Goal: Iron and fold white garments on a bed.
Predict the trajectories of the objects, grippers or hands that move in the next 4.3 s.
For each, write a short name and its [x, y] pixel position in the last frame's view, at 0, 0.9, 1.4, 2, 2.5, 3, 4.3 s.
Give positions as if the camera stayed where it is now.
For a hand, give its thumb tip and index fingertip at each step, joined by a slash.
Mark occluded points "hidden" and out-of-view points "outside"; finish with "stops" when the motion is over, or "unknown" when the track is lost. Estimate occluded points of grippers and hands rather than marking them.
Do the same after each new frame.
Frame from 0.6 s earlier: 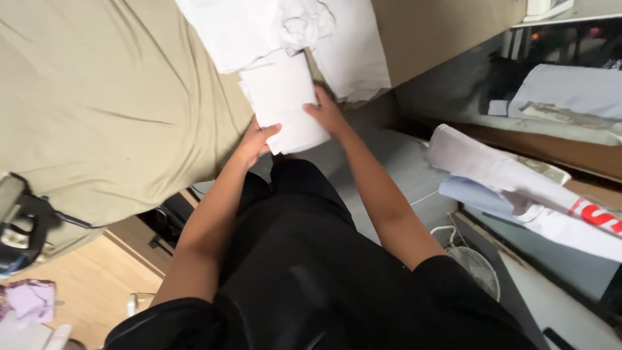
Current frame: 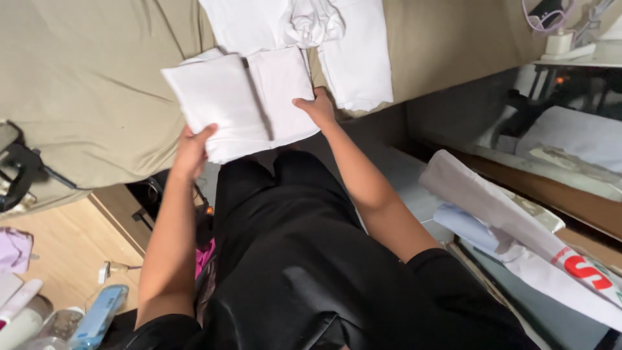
folded white garment: [216, 107] [240, 86] hidden hidden hidden hidden hidden
folded pinkish-white garment: [283, 92] [298, 115] [269, 98] stops
white sleeveless garment: [358, 60] [358, 60] [358, 60] [358, 60] [358, 60] [384, 110] outside
left hand: [215, 126]/[210, 115] [225, 105]/[242, 98] [245, 115]/[232, 102] [228, 104]/[200, 93] [210, 123]/[186, 110] [222, 136]/[200, 109] outside
right hand: [293, 100]/[314, 89] [314, 127]/[316, 97] [299, 108]/[301, 97] [373, 75]/[367, 74] [362, 85]/[365, 75] [467, 77]/[461, 61] [25, 321]/[5, 304]

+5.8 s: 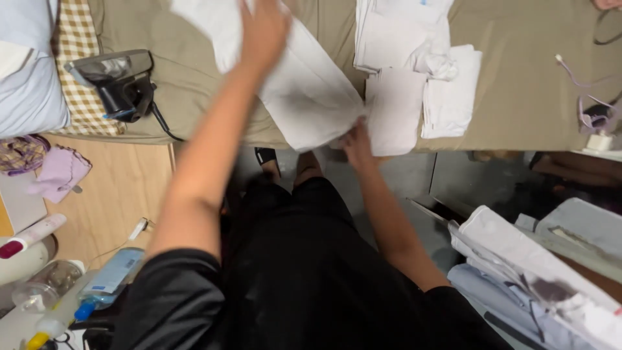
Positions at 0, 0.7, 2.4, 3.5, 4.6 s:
white sleeveless garment: [296, 83] [294, 67] [287, 59] [254, 53] [248, 50]
left hand: [287, 16]/[277, 1] [241, 59]/[238, 46] unknown
right hand: [360, 119]/[351, 116] [355, 107]/[358, 104] [337, 90]/[344, 85] [312, 79]/[310, 71] [282, 88]/[287, 86]

